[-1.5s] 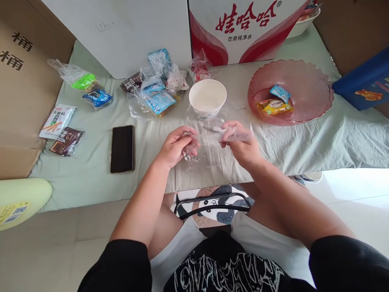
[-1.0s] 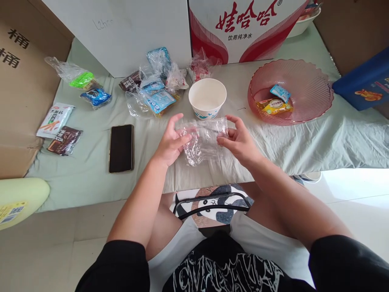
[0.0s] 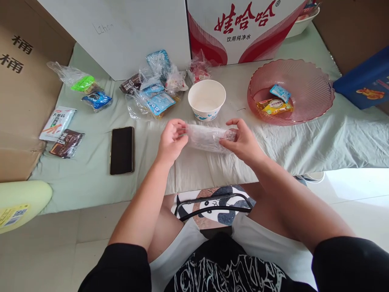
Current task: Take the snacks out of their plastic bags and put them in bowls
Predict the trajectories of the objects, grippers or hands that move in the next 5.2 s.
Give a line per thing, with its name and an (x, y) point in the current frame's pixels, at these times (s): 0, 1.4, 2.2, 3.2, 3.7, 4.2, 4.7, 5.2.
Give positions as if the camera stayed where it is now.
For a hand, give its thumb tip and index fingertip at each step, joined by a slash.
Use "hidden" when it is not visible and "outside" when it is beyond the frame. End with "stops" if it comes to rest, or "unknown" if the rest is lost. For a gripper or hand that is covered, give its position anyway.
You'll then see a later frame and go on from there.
clear plastic bag: (150, 105) (150, 105) (167, 135) (207, 146) (208, 144) (212, 144) (178, 122) (191, 130)
yellow and blue snack packets: (162, 105) (162, 105) (174, 123) (207, 146) (210, 145) (212, 144) (180, 120) (191, 127)
white utility knife: (223, 133) (223, 133) (223, 133) (223, 133) (223, 133) (219, 137) (215, 141) (203, 138)
left hand: (189, 139)/(183, 127) (171, 132)/(169, 140) (127, 126)/(127, 134) (203, 144)/(207, 145) (205, 148)/(207, 143) (210, 149)/(209, 147) (176, 128)/(162, 115) (187, 134)/(170, 119)
right hand: (219, 141)/(225, 128) (198, 111)/(199, 106) (173, 146)/(168, 143) (211, 146)/(210, 152) (215, 145)/(208, 142) (212, 144)/(215, 134) (224, 139)/(217, 131) (209, 145)/(206, 147)

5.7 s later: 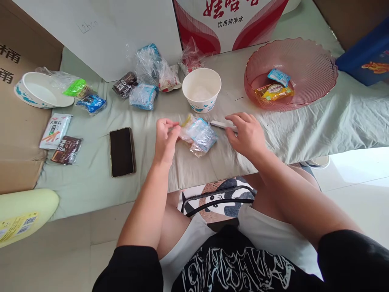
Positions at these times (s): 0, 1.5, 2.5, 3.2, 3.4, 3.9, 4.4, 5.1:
clear plastic bag: (197, 135) (188, 138) (188, 145) (201, 146) (204, 144) (190, 162) (204, 138) (205, 145)
yellow and blue snack packets: (199, 134) (203, 139) (212, 144) (318, 59) (273, 78) stops
left hand: (180, 127)/(170, 123) (170, 119)/(169, 131) (157, 113)/(164, 130) (159, 124)/(156, 131) (162, 121)/(159, 128) (148, 120)/(148, 142) (164, 121)/(160, 120) (174, 126)/(168, 125)
right hand: (227, 129)/(222, 123) (214, 146)/(206, 146) (203, 154)/(200, 132) (288, 68)/(318, 39) (288, 68)/(328, 34) (205, 154)/(205, 117) (228, 115)/(235, 120) (233, 125)/(243, 111)

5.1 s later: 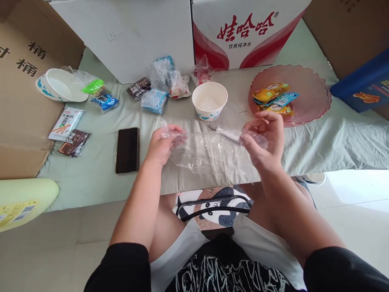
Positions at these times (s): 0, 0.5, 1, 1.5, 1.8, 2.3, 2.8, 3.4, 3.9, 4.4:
clear plastic bag: (210, 151) (206, 146) (204, 146) (202, 144) (202, 144) (207, 148) (200, 176) (211, 153) (211, 154) (210, 148)
left hand: (182, 130)/(177, 129) (167, 128)/(163, 124) (177, 137)/(172, 125) (161, 128)/(154, 128) (157, 125)/(159, 132) (167, 136)/(166, 123) (170, 130)/(183, 125) (201, 140)/(196, 139) (190, 135)/(192, 142) (197, 141)/(190, 126)
right hand: (237, 135)/(247, 124) (239, 125)/(244, 124) (238, 122)/(242, 126) (252, 118)/(251, 119) (259, 113)/(255, 126) (262, 113)/(251, 117) (202, 174)/(204, 172) (214, 137)/(219, 138) (232, 129)/(230, 130) (218, 142)/(221, 129)

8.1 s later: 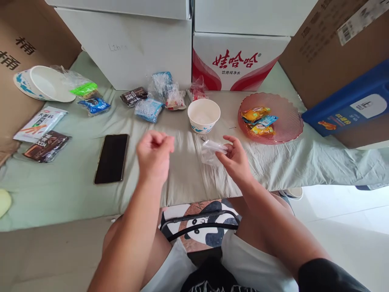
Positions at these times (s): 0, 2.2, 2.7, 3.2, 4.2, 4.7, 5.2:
clear plastic bag: (197, 89) (190, 89) (189, 106) (185, 142) (204, 143) (208, 149) (214, 142)
red and white snack packets: (197, 92) (192, 90) (192, 109) (191, 145) (203, 147) (207, 152) (210, 144)
left hand: (180, 133)/(170, 141) (172, 135)/(172, 139) (168, 128)/(167, 131) (198, 141)/(200, 133) (208, 150)/(201, 136) (202, 149)/(205, 142) (211, 157)/(212, 149)
right hand: (216, 152)/(221, 143) (193, 103)/(192, 80) unknown

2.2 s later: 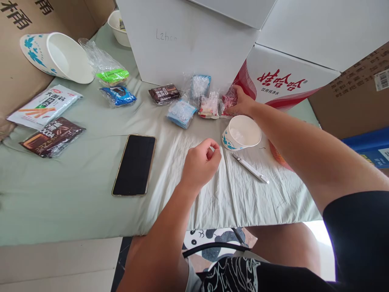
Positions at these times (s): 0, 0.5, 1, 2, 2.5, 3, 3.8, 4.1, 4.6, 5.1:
clear plastic bag: (229, 100) (236, 122) (251, 168) (253, 169) (254, 175) (261, 169) (221, 149) (224, 144) (232, 151) (236, 161)
red and white snack packets: (229, 101) (236, 124) (250, 170) (250, 171) (251, 175) (255, 167) (221, 149) (225, 144) (230, 149) (233, 160)
left hand: (219, 152)/(218, 155) (223, 146)/(218, 147) (264, 170)/(250, 154) (258, 176)/(242, 155) (251, 172)/(248, 164) (257, 182)/(254, 172) (226, 159)/(218, 154) (232, 161)/(217, 147) (235, 166)/(224, 156) unknown

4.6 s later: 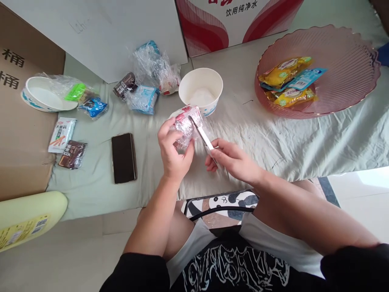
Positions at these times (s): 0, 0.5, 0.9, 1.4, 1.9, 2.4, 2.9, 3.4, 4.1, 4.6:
white utility knife: (203, 136) (222, 137) (231, 134) stops
clear plastic bag: (185, 126) (194, 135) (201, 141) (200, 140) (201, 143) (200, 149) (193, 145) (209, 143) (203, 178) (200, 143)
red and white snack packets: (185, 124) (194, 134) (201, 142) (206, 141) (206, 141) (205, 146) (216, 142) (347, 77) (315, 96) (315, 96)
right hand: (206, 154)/(210, 156) (228, 142)/(226, 142) (217, 156)/(210, 134) (252, 130)/(252, 120) (231, 146)/(221, 146) (220, 154)/(209, 145) (221, 154)/(207, 133) (333, 101)/(346, 47) (220, 148)/(223, 148) (232, 135)/(241, 134)

